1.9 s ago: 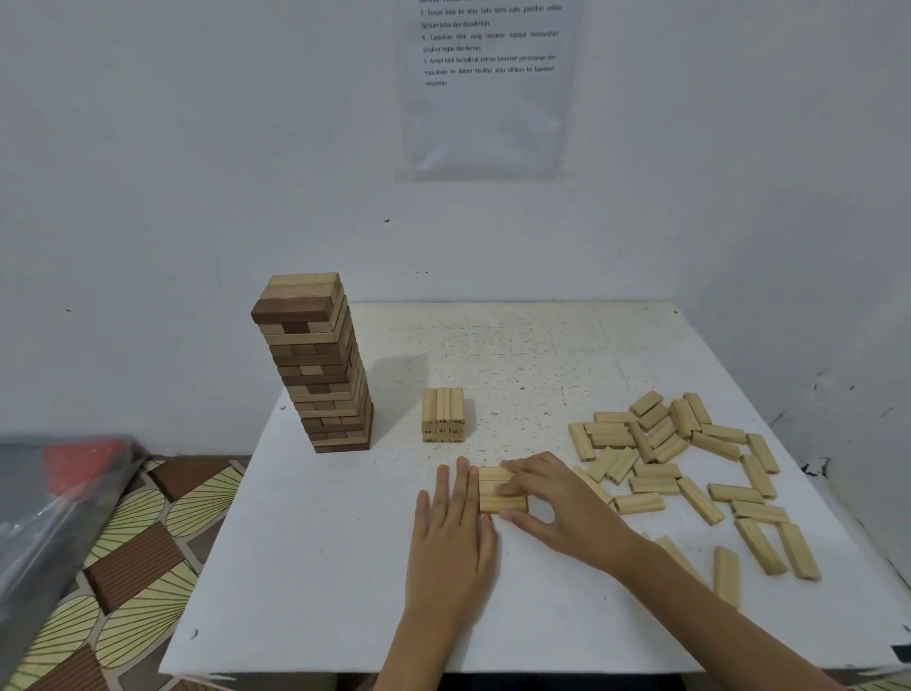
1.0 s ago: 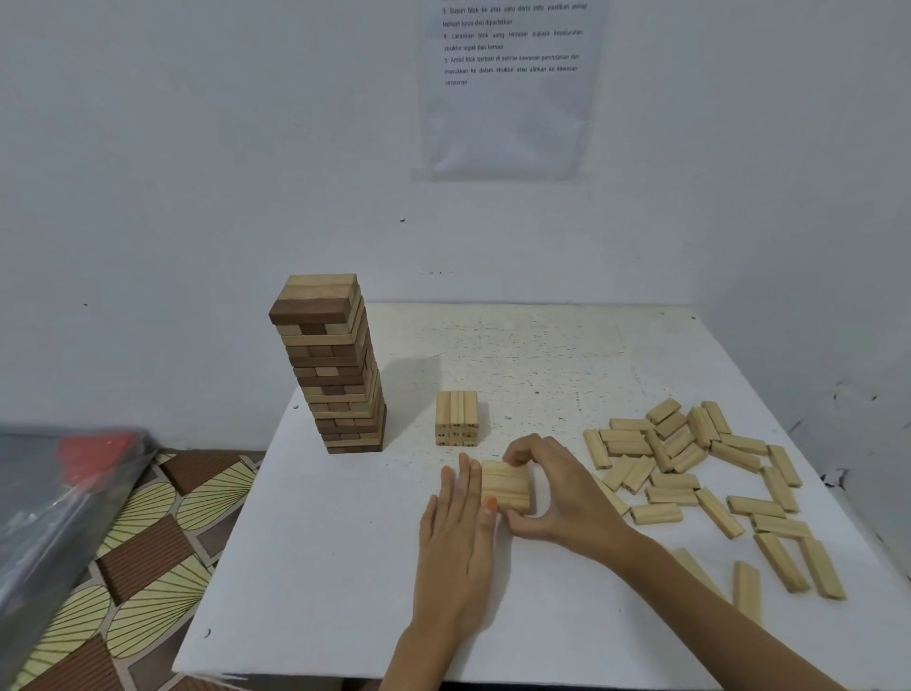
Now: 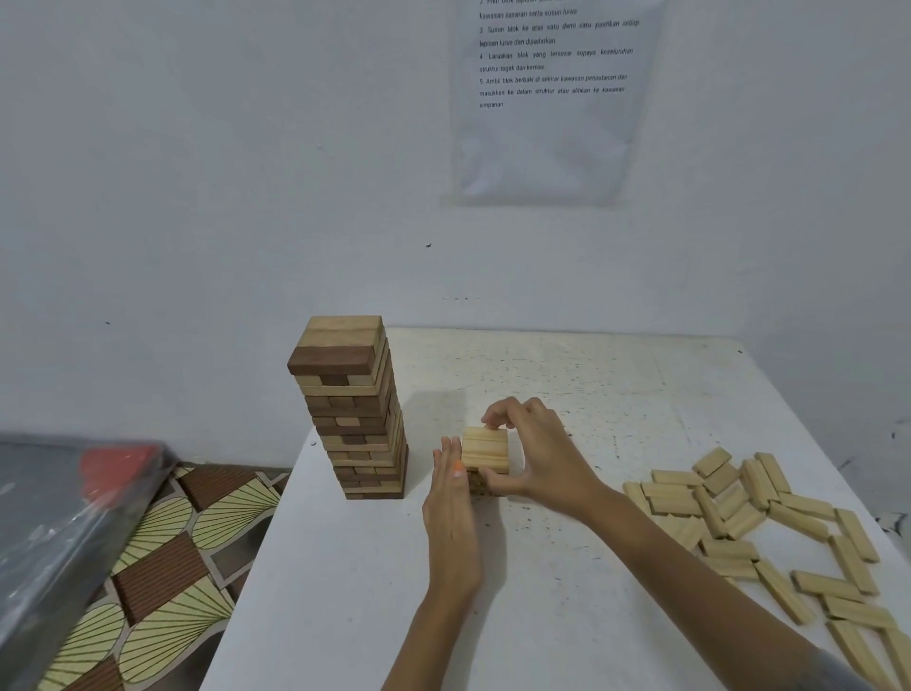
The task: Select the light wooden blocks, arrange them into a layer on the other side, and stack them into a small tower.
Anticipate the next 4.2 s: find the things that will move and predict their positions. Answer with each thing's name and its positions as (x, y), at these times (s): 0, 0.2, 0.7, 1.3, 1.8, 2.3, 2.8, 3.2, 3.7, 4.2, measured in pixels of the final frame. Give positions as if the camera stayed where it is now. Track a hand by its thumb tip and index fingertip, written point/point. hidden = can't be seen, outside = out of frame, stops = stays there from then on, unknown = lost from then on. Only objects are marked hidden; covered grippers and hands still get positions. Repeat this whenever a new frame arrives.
light wooden block: (781, 590) (781, 590) (781, 590) (781, 590) (781, 590) (781, 590) (781, 590) (782, 590) (783, 590) (823, 568)
left hand: (461, 459)/(462, 429) (462, 464)/(461, 429) (462, 471)/(459, 435) (463, 476)/(453, 433) (462, 473)/(457, 433) (477, 458)/(467, 414) (585, 458)/(584, 404) (711, 552)/(724, 518) (738, 602)/(743, 558) (736, 534)/(747, 514)
right hand: (481, 471)/(484, 424) (482, 473)/(483, 424) (481, 472)/(484, 428) (496, 476)/(518, 419) (499, 468)/(515, 421) (507, 462)/(524, 412) (616, 468)/(610, 430) (757, 559)/(743, 530) (765, 590)/(762, 558) (809, 569)/(798, 536)

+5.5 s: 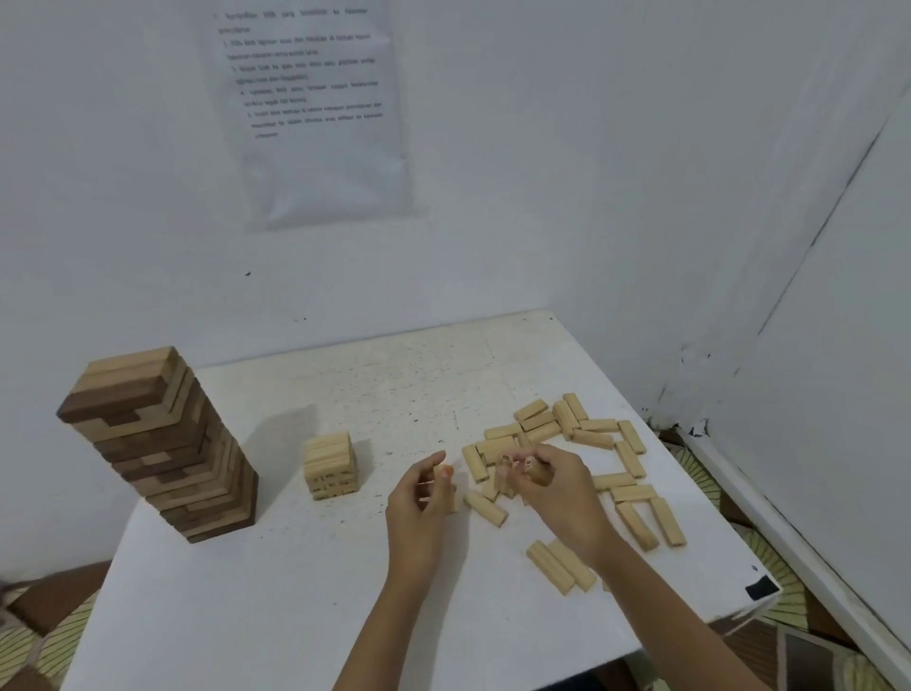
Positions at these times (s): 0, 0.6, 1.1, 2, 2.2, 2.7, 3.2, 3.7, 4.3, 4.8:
light wooden block: (451, 492) (374, 538) (375, 538) (378, 542) (380, 540) (379, 543) (380, 544) (379, 543) (379, 546) (373, 538)
light wooden block: (521, 467) (417, 517) (416, 525) (405, 535) (405, 535) (406, 538) (406, 538) (405, 537) (405, 540) (400, 530)
light wooden block: (503, 474) (396, 536) (394, 533) (394, 537) (396, 536) (395, 538) (396, 539) (395, 540) (395, 541) (390, 532)
left hand: (445, 465)/(447, 448) (373, 540)/(371, 507) (358, 537)/(366, 516) (396, 568)/(369, 509) (395, 567)/(368, 512) (392, 568)/(367, 514) (392, 570)/(368, 516) (392, 569)/(368, 517) (393, 570)/(372, 520) (387, 563)/(363, 508)
right hand: (496, 468)/(498, 460) (386, 516)/(392, 505) (416, 498)/(408, 489) (405, 563)/(392, 490) (403, 564)/(392, 487) (399, 566)/(392, 485) (400, 568)/(398, 482) (397, 571)/(402, 470) (397, 572)/(398, 482) (393, 564)/(391, 486)

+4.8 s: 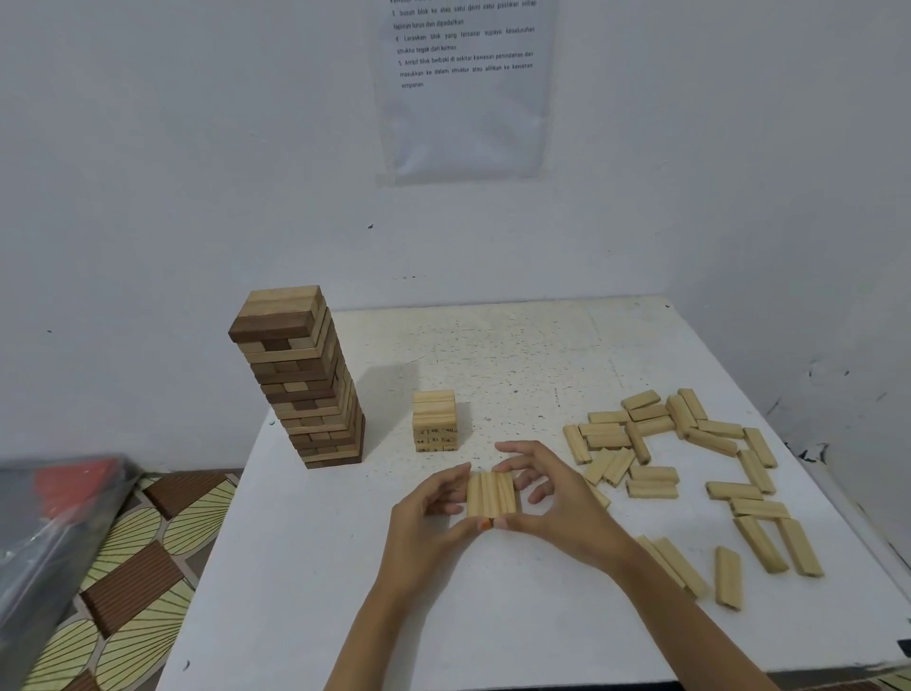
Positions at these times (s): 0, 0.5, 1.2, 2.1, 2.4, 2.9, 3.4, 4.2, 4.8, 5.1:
light wooden block: (475, 496) (438, 428) (420, 402) stops
light wooden block: (507, 494) (469, 426) (448, 400) stops
light wooden block: (491, 494) (454, 426) (434, 400) stops
left hand: (488, 522)/(470, 465) (445, 450)/(426, 410) (405, 400)/(412, 377) (400, 405)/(412, 384) (401, 405)/(416, 384) (404, 409)/(418, 388) (403, 409)/(419, 388) (443, 396)/(457, 373) (608, 473)/(611, 449) (613, 494)/(591, 459)
right hand: (493, 525)/(498, 450) (460, 453)/(464, 384) (434, 423)/(439, 366) (434, 425)/(439, 368) (435, 429)/(438, 366) (436, 428)/(437, 368) (434, 427)/(434, 369) (499, 402)/(480, 393) (654, 471)/(640, 457) (648, 491)/(641, 460)

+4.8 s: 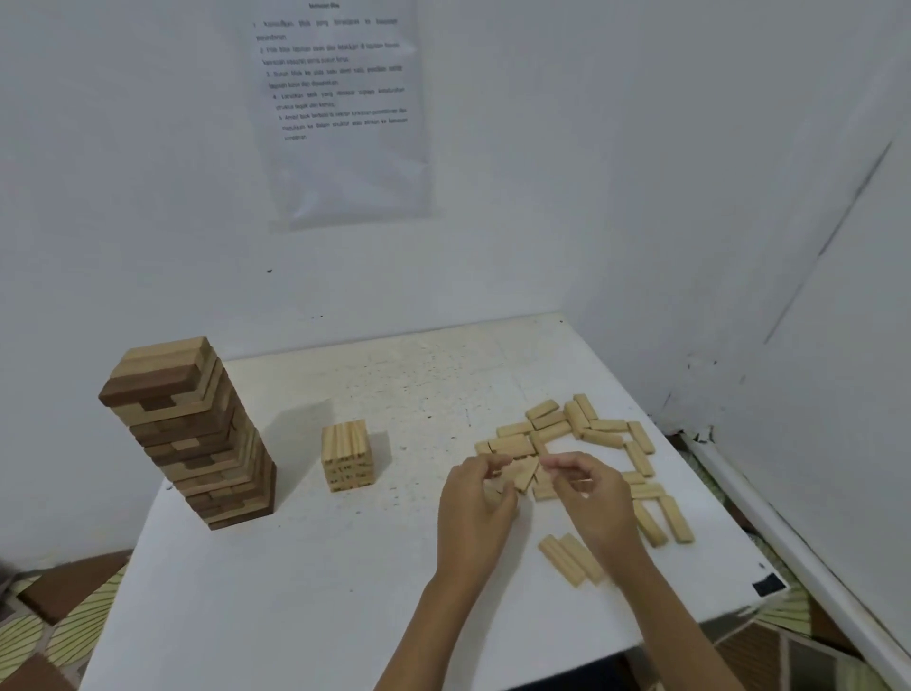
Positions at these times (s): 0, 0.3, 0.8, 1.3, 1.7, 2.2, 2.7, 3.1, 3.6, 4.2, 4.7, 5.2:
light wooden block: hidden (502, 503) (512, 497) (513, 459) (506, 460) (496, 462) (486, 464) (426, 495) (389, 531) (397, 537) (401, 542) (412, 533)
light wooden block: (554, 475) (556, 476) (565, 493) (591, 428) hidden hidden hidden (505, 482) (443, 507) (443, 510) (428, 519) (413, 502)
light wooden block: (548, 419) (548, 419) (548, 419) (548, 419) (548, 419) (548, 433) (546, 428) (469, 480) (418, 528) (418, 529) (413, 529) (405, 518)
light wooden block: (549, 490) (556, 491) (563, 506) stops
left hand: (512, 482)/(513, 459) (523, 502)/(501, 471) (517, 508)/(520, 463) (502, 450)/(524, 431) (503, 439)/(519, 427) (501, 447)/(516, 438) (494, 453)/(496, 437) (429, 483)/(421, 461) (388, 531)/(383, 507) (394, 533)/(389, 518) (401, 539)/(390, 522) (392, 565)/(353, 495)
right hand: (553, 474)/(539, 463) (554, 494)/(545, 466) (560, 503)/(551, 479) (587, 435)/(574, 429) (562, 416)/(553, 406) (553, 433)/(556, 428) (553, 428)/(548, 421) (472, 478)/(468, 477) (415, 521)/(409, 499) (440, 499)/(447, 498) (395, 560)/(416, 483) (426, 533)/(454, 471)

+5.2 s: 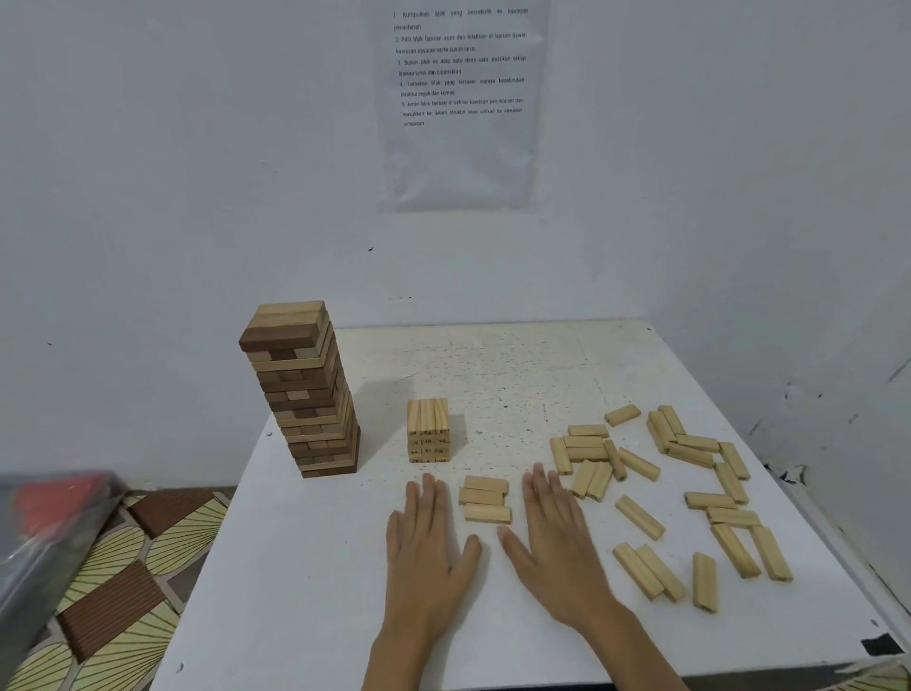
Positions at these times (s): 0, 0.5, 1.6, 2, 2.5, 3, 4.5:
light wooden block: (487, 513) (487, 513) (488, 515) (488, 514) (486, 515) (488, 514) (465, 487)
light wooden block: (487, 484) (487, 486) (487, 486) (487, 485) (486, 485) (485, 485) (464, 458)
light wooden block: (481, 497) (487, 499) (488, 500) (487, 499) (486, 499) (487, 499) (464, 471)
left hand: (468, 538)/(432, 467) (476, 531)/(458, 471) (468, 519)/(454, 484) (471, 519)/(455, 489) (466, 535)/(454, 491) (465, 542)/(456, 492) (447, 492)/(435, 449)
right hand: (499, 516)/(530, 462) (510, 512)/(519, 491) (510, 512)/(522, 492) (511, 516)/(519, 500) (497, 509)/(485, 485) (489, 522)/(489, 501) (458, 500)/(468, 457)

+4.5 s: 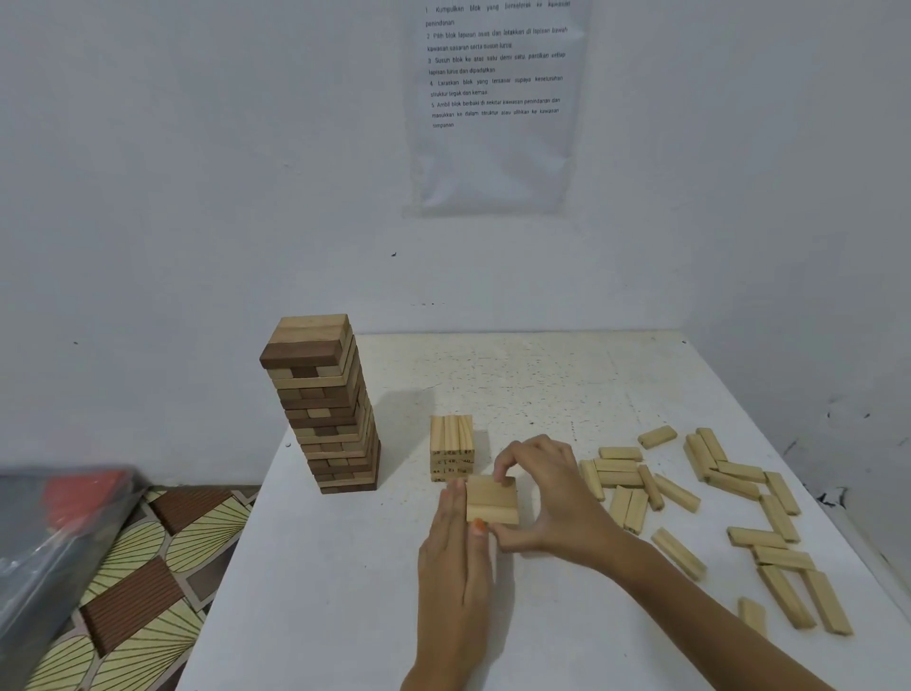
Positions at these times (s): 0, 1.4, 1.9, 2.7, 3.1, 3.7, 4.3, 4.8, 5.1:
light wooden block: (492, 516) (453, 440) stops
light wooden block: (491, 484) (451, 414) stops
light wooden block: (491, 499) (452, 427) stops
left hand: (473, 522)/(460, 471) (432, 440)/(426, 409) (412, 426)/(419, 401) (418, 421)/(423, 398) (419, 419)/(423, 395) (425, 418)/(426, 396) (441, 403)/(435, 366) (593, 465)/(593, 425) (640, 508)/(636, 482)
right hand: (484, 528)/(496, 484) (448, 446)/(445, 405) (496, 408)/(486, 397) (480, 413)/(448, 411) (480, 407)/(467, 403) (475, 408)/(459, 410) (507, 402)/(496, 387) (637, 472)/(626, 454) (680, 529)/(677, 514)

